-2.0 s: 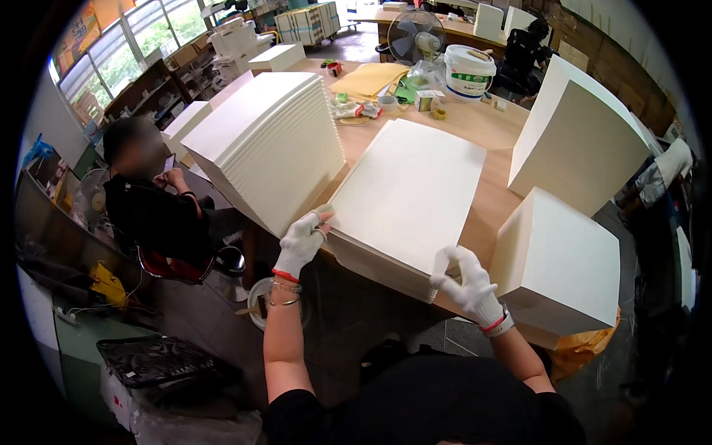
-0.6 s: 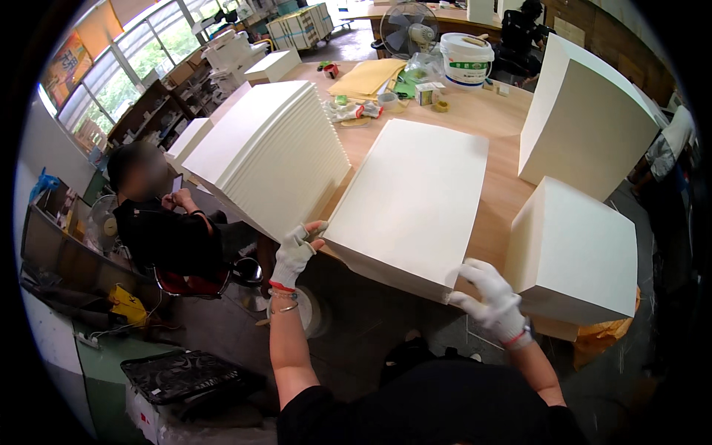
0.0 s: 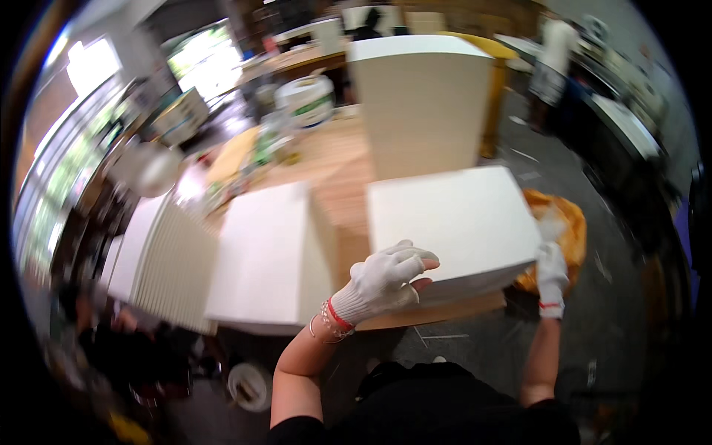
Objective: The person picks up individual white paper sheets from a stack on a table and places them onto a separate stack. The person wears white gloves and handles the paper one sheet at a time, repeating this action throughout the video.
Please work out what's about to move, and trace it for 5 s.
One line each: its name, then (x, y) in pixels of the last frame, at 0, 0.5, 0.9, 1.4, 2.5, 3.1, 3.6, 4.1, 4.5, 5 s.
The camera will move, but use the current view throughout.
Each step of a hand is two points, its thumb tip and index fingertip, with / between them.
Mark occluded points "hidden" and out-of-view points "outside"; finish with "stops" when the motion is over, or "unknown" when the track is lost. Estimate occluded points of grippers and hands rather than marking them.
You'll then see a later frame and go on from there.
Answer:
bundle of white paper sheets: (451, 222) (457, 216) (467, 213) stops
left hand: (424, 281)/(431, 264) (491, 261)/(491, 255) (493, 267)/(490, 253) (488, 269)/(503, 250) (493, 261)/(514, 241) (495, 269)/(508, 247) (492, 266)/(512, 243) (493, 267)/(515, 245) (487, 264)/(512, 247) (492, 266)/(510, 248)
right hand: (540, 254)/(545, 242) (524, 228)/(536, 237) (533, 234)/(538, 216) (535, 227)/(535, 223) (535, 228)/(536, 227) (535, 231)/(537, 225) (539, 225)/(541, 232) stops

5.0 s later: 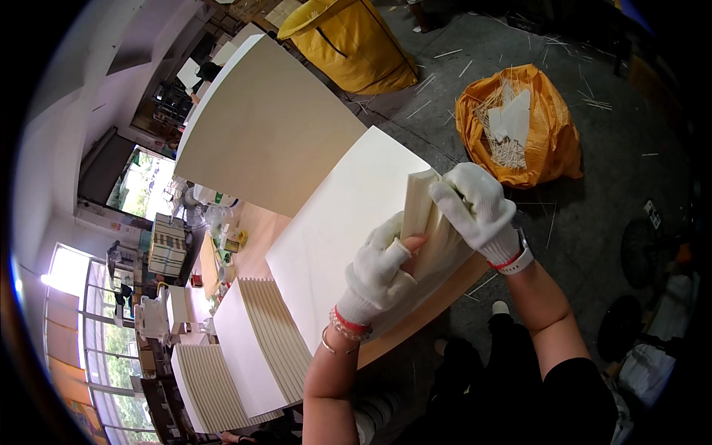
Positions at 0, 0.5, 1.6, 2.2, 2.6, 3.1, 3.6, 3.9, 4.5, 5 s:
bundle of white paper sheets: (354, 225) (342, 230) (207, 286) (135, 270) (200, 311) (253, 344) (254, 348) (255, 348) (242, 351) (242, 351)
bundle of white paper sheets: hidden hidden (347, 246) (347, 246) (347, 246) (347, 246) (347, 246) (347, 246) (347, 246) (355, 228)
left hand: (419, 265)/(423, 238) (409, 264)/(408, 237) (198, 330)/(174, 330) (163, 335)/(143, 335) (216, 310)/(173, 303) (261, 393)/(257, 386) (268, 400)/(263, 392) (267, 403)/(262, 394) (282, 365)/(265, 356) (414, 258)/(414, 250)
right hand: (435, 196)/(447, 191) (454, 194)/(454, 173) (343, 351)/(335, 342) (261, 352)/(237, 307) (262, 348)/(252, 323) (298, 386)/(290, 367) (301, 390)/(293, 377) (305, 389)/(297, 377) (458, 211)/(457, 196) (445, 203)/(467, 200)

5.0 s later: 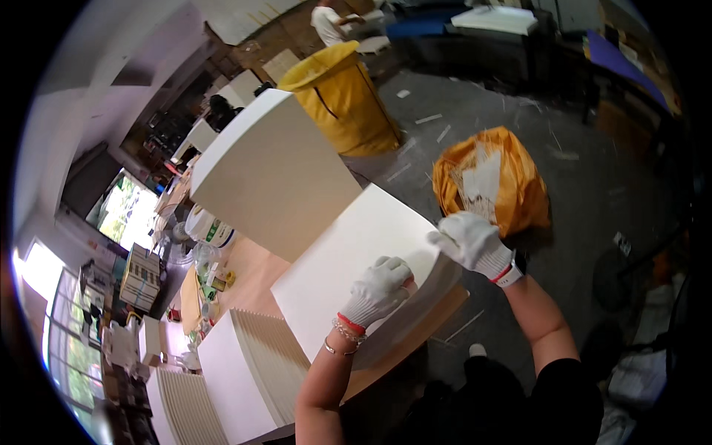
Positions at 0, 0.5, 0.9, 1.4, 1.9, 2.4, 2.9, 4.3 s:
left hand: (406, 287)/(406, 280) (402, 283)/(406, 279) (413, 291)/(400, 275) (414, 291)/(411, 266) stops
right hand: (432, 240)/(448, 238) (424, 238)/(424, 229) (429, 237)/(426, 224) (431, 237)/(424, 223) (426, 238)/(426, 229) (426, 238)/(428, 230) (427, 236)/(431, 233) (431, 240)/(427, 227)

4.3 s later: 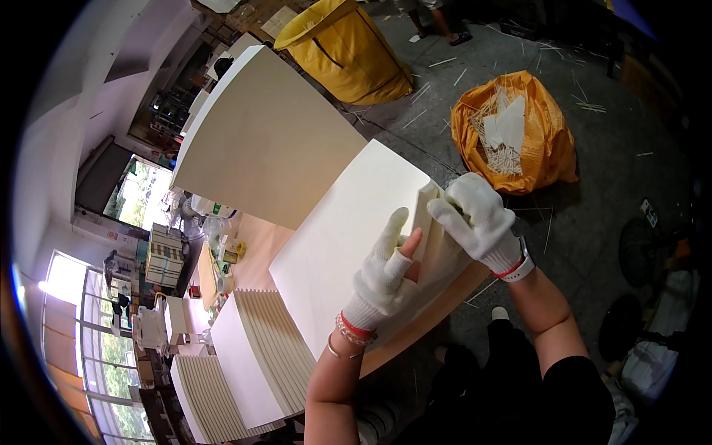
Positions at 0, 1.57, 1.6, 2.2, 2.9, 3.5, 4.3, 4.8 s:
bundle of white paper sheets: (356, 236) (359, 247) (358, 248) (207, 310) (156, 285) (206, 327) (253, 358) (254, 358)
left hand: (416, 268)/(423, 245) (428, 259)/(423, 230) (429, 256)/(427, 227) (213, 344)/(191, 343) (148, 315)/(127, 314) (223, 326)/(189, 310) (266, 412)/(262, 405) (267, 412)/(263, 406)
right hand: (444, 214)/(438, 198) (440, 259)/(427, 242) (442, 256)/(429, 239) (348, 345)/(344, 336) (324, 352)/(301, 322) (260, 343)/(249, 328) (306, 398)/(290, 376) (304, 400)/(289, 380)

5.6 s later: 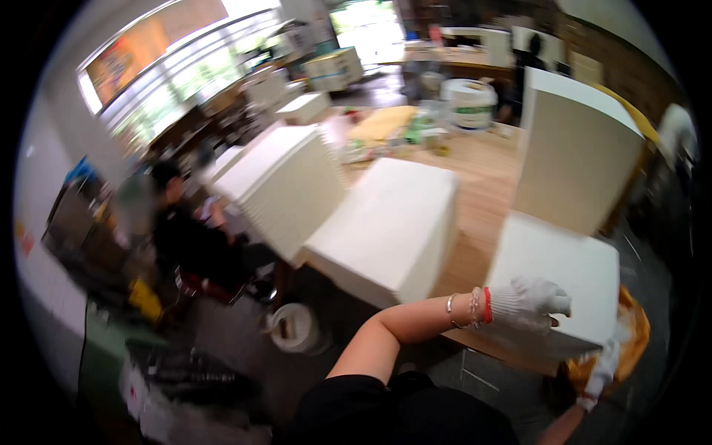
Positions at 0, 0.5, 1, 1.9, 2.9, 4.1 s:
left hand: (551, 324)/(560, 311) (565, 323)/(571, 319) (564, 335)/(571, 320) (563, 331)/(584, 322) stops
right hand: (607, 346)/(610, 339) (604, 312)/(607, 325) (603, 321)/(613, 312) (607, 318)/(611, 312) (610, 314)/(609, 321) (609, 318)/(613, 318)

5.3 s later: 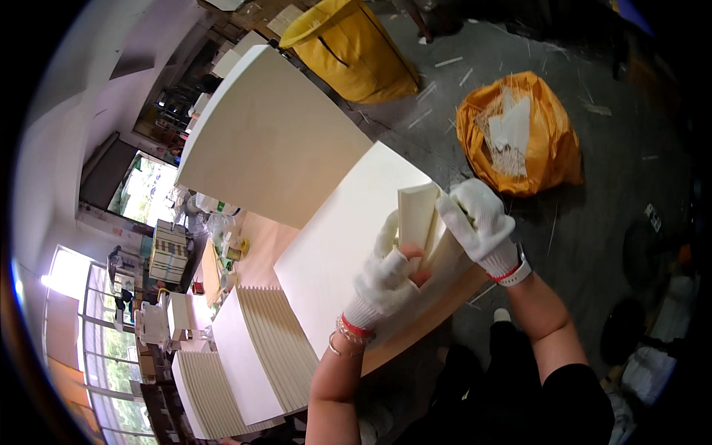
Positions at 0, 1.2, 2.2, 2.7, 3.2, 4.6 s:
bundle of white paper sheets: (360, 236) (194, 331) (123, 340) (230, 371) (233, 388) (224, 375)
left hand: (424, 273)/(421, 250) (222, 331)/(205, 329) (164, 347)/(141, 345) (229, 356)/(213, 347) (262, 408)/(255, 400) (402, 299)/(400, 280)
right hand: (446, 216)/(442, 202) (364, 355)/(343, 342) (262, 352)/(242, 315) (265, 354)/(265, 344) (298, 399)/(285, 376) (473, 214)/(489, 214)

